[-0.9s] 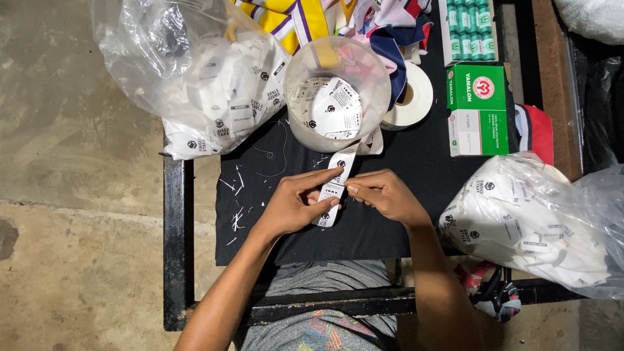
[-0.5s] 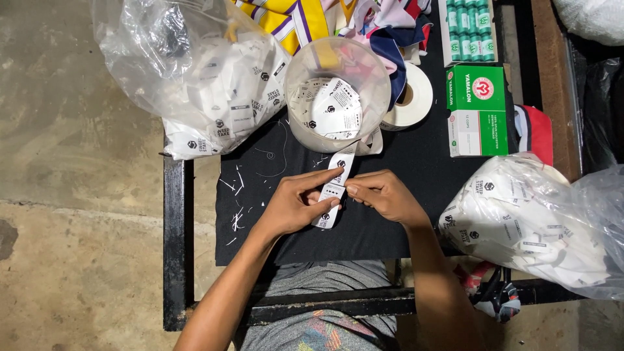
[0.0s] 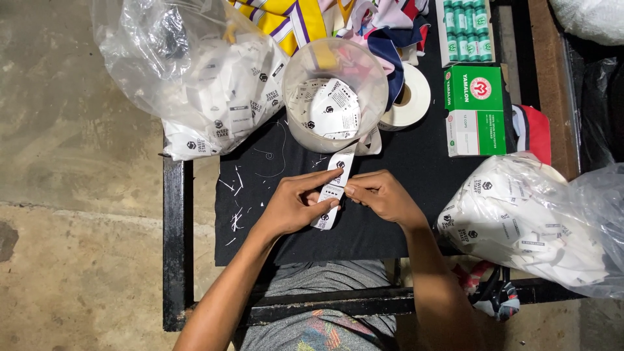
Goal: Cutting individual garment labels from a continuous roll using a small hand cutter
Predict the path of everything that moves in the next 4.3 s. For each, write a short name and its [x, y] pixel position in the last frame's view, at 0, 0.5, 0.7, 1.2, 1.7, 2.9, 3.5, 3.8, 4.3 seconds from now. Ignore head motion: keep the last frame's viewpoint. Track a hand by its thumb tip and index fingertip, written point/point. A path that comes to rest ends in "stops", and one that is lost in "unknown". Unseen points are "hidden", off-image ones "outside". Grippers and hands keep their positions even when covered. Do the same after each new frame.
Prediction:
small green thread snips: [348, 187] [345, 186] [345, 186] [343, 187] [358, 185] [407, 170] [373, 170] [386, 167] [379, 177]
white printed label strip: [341, 164] [338, 164] [338, 165] [338, 164] [337, 164] [337, 164] [331, 167] [358, 184] [347, 176]
left hand: [334, 203]/[341, 171] [332, 204]/[338, 170] [333, 204]/[339, 170] [333, 205]/[339, 170] [333, 207]/[326, 149] [331, 80]/[355, 76] [291, 167]/[304, 163] [333, 175]/[333, 167] [351, 190]/[348, 158]
right hand: [349, 187]/[334, 189] [348, 185]/[340, 197] [346, 185]/[346, 204] [349, 189]/[335, 190] [366, 186]/[352, 179] [408, 149]/[397, 137] [355, 168]/[357, 157] [362, 167]/[365, 163] [352, 178]/[352, 164]

